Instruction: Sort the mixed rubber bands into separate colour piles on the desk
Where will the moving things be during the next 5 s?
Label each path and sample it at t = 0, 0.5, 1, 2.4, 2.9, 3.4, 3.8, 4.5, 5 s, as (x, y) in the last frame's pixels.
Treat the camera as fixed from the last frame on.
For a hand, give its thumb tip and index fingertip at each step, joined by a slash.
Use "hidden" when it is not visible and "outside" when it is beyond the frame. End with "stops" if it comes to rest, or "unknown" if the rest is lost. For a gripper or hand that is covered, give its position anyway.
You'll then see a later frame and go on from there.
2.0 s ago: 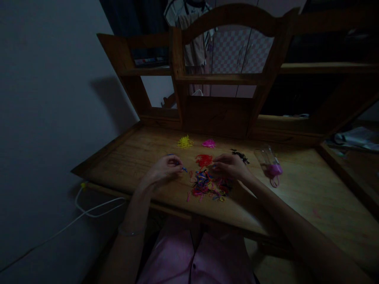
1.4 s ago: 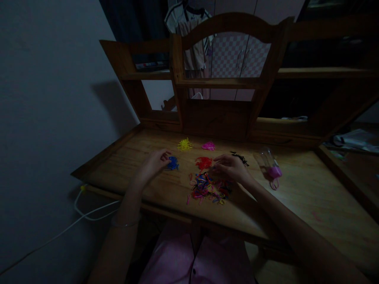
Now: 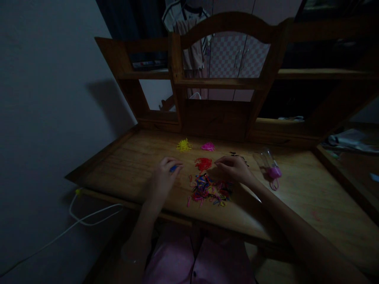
red rubber band: hidden hidden hidden hidden hidden (211, 180) (204, 174) (207, 162) hidden
left hand: (182, 166)/(183, 165) (224, 203)/(225, 196) (222, 198)/(222, 196) (218, 193)/(217, 191) (214, 183)/(216, 182) (210, 181)/(213, 178) (200, 172)/(205, 171) (206, 160)/(207, 161) (218, 199)/(218, 196)
right hand: (219, 164)/(216, 165) (220, 164)/(217, 165) (219, 163)/(216, 164) (244, 193)/(239, 191) (235, 185)/(232, 181) (229, 183)/(229, 183) (228, 184)/(227, 181) (226, 187)/(220, 188) (233, 190)/(230, 186)

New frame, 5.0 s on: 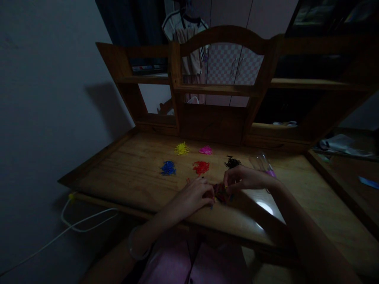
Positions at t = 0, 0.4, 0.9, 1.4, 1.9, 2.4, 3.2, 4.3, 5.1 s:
pink rubber band: hidden (213, 192) (207, 182) (207, 177) (205, 147) hidden hidden hidden hidden
yellow rubber band: hidden hidden (222, 187) (211, 176) (194, 157) (184, 145) hidden hidden hidden
left hand: (215, 203)/(215, 200) (215, 190)/(214, 192) (209, 177)/(208, 180) (206, 174)/(207, 175) (207, 142)/(206, 144) (187, 144)/(184, 143) unknown
right hand: (230, 193)/(227, 189) (229, 191)/(226, 188) (226, 190)/(224, 187) (217, 179)/(215, 175) (222, 167)/(223, 165) (220, 168)/(220, 167) (231, 154)/(227, 153) (232, 157)/(227, 154) (224, 164)/(221, 162)

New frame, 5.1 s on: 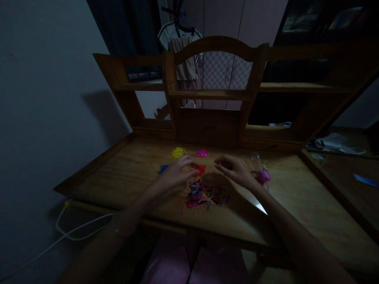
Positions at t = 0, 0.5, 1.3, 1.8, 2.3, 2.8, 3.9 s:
yellow rubber band: hidden hidden hidden (194, 183) (188, 179) (191, 164) hidden
left hand: (198, 170)/(200, 166) (181, 185)/(188, 180) (188, 181)/(189, 181) (192, 185)/(195, 183) (188, 178)/(189, 178) (192, 166)/(195, 163) (200, 182)/(203, 184)
right hand: (219, 166)/(216, 165) (208, 191)/(200, 186) (209, 178)/(206, 177) (212, 177)/(207, 177) stops

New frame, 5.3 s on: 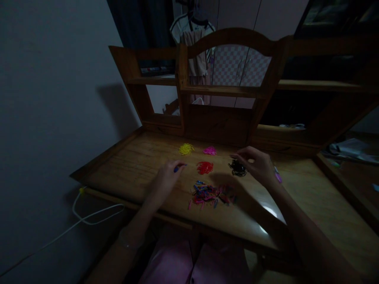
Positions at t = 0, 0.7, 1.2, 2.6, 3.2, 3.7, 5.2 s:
blue rubber band: hidden hidden hidden (199, 173) (173, 163) hidden hidden
left hand: (186, 167)/(187, 165) (197, 187)/(200, 186) (197, 182)/(197, 184) (200, 177)/(200, 177) (175, 163)/(175, 161) (202, 195)/(202, 190) (198, 187)/(196, 183)
right hand: (235, 159)/(234, 158) (229, 170)/(226, 171) (218, 182)/(214, 182) (219, 180)/(216, 182) (220, 180)/(218, 182) (215, 194)/(208, 186) (213, 190)/(209, 185)

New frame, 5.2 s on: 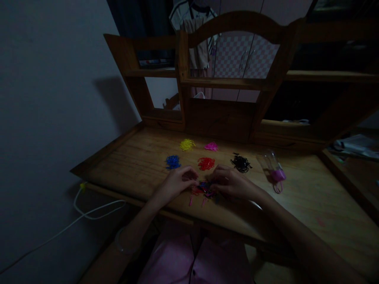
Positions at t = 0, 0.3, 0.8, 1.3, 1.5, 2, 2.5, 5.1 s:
blue rubber band: hidden hidden hidden (199, 176) (195, 176) (190, 185) stops
left hand: (199, 183)/(197, 179) (197, 179)/(198, 177) (195, 177)/(198, 175) (199, 176)/(202, 175) (195, 176)/(197, 174) (188, 186)/(189, 183) (189, 186)/(190, 183) (188, 186)/(190, 186)
right hand: (214, 186)/(210, 181) (212, 186)/(207, 185) (214, 180)/(215, 182) (220, 179)/(219, 178) (221, 176)/(220, 176) (220, 174)/(220, 173) (228, 159)/(224, 157) unknown

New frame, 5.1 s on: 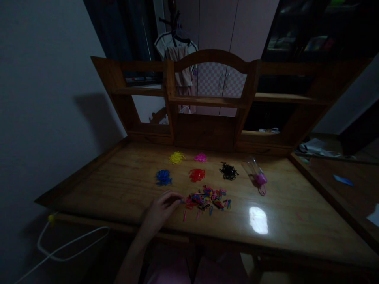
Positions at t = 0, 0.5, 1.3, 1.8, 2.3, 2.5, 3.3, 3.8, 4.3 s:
yellow rubber band: hidden hidden hidden hidden hidden (225, 192) (227, 186) (179, 168) (177, 162)

